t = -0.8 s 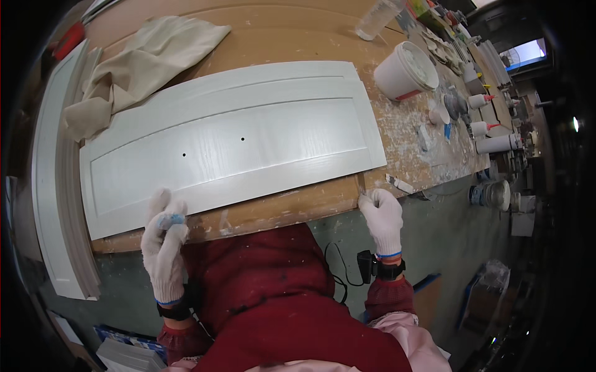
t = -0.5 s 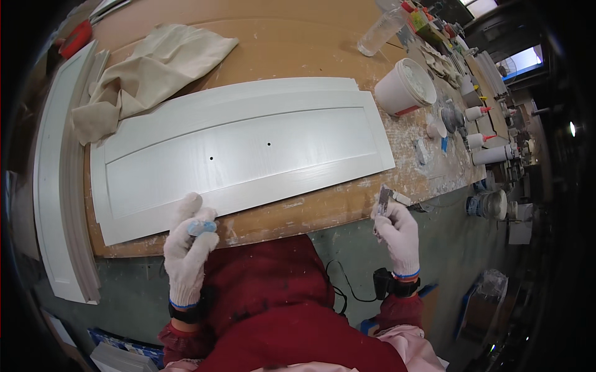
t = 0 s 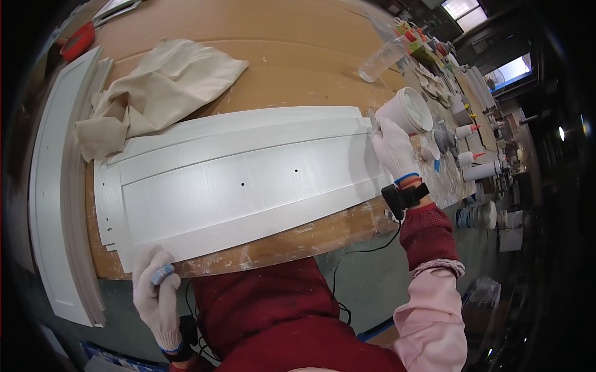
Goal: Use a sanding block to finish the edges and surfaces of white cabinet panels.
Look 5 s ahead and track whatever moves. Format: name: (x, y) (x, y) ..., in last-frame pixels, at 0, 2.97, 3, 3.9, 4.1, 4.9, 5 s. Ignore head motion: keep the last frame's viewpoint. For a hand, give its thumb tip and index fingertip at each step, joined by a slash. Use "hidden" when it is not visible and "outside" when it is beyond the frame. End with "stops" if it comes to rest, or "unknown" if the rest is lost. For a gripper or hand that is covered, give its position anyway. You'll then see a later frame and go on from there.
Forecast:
small blue sanding block: (162, 273) (132, 260) (129, 261) (131, 261) (147, 275) (203, 244) (184, 232)
thin metal scraper blade: (372, 120) (395, 186) (398, 189) (408, 189) (414, 174) hidden hidden
left hand: (168, 282)/(162, 259) (135, 266)/(132, 248) (134, 265)/(131, 248) (132, 266)/(132, 250) (158, 283)/(154, 264) (205, 266)/(214, 269) (196, 258)/(208, 258)
right hand: (373, 131)/(376, 127) (388, 199)/(390, 188) (391, 201)/(393, 190) (400, 204)/(403, 192) (407, 194)/(413, 185) (217, 247)/(190, 234) (191, 236)/(175, 226)

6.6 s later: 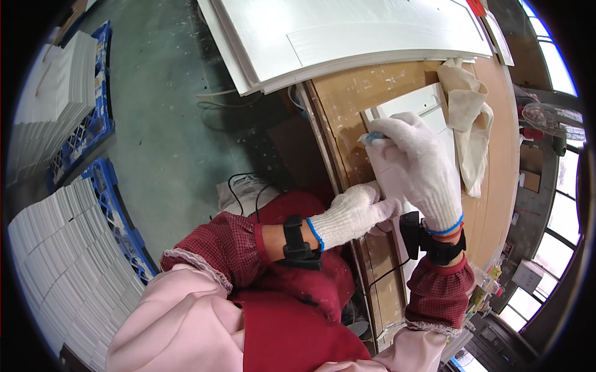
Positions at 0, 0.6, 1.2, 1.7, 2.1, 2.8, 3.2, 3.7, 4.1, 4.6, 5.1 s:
white cabinet panel with two holes: (424, 228) (418, 213) (403, 238) (395, 234) (397, 230) (397, 233) (396, 244) (392, 239) (403, 227) (404, 230) (406, 224)
small blue sanding block: (372, 138) (369, 282) (434, 190) (452, 153) (423, 129) (414, 118) (441, 132) (441, 146) (447, 168) (425, 141) (425, 147)
left hand: (393, 204)/(385, 209) (385, 209)/(373, 222) (333, 230)/(353, 226) (344, 238)/(345, 227) (343, 235)/(346, 225) (350, 237)/(356, 217) (350, 235)/(356, 223) (343, 224)/(350, 222) (357, 206)/(357, 215) (360, 211)/(362, 210) (338, 204)/(365, 213)
right hand: (382, 144)/(379, 126) (387, 313)/(387, 261) (431, 249)/(429, 222) (456, 163)/(457, 144) (433, 139)/(428, 118) (424, 121)/(413, 116) (444, 140)/(444, 122) (449, 155)/(447, 139) (446, 176)/(450, 163) (424, 148)/(428, 139) (423, 155)/(429, 141)

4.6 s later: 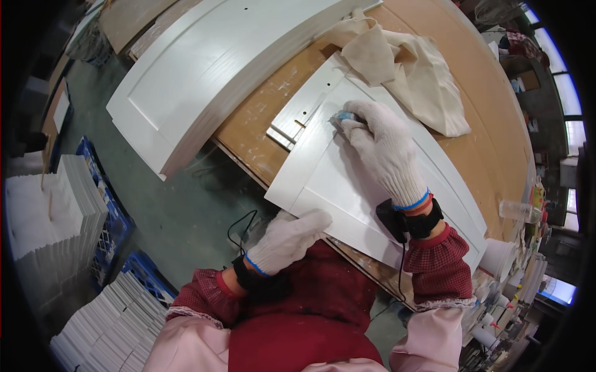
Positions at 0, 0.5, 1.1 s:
small blue sanding block: (346, 117) (352, 122) (359, 119)
left hand: (319, 217)/(325, 214) (296, 220)/(324, 217) (311, 209)/(329, 211)

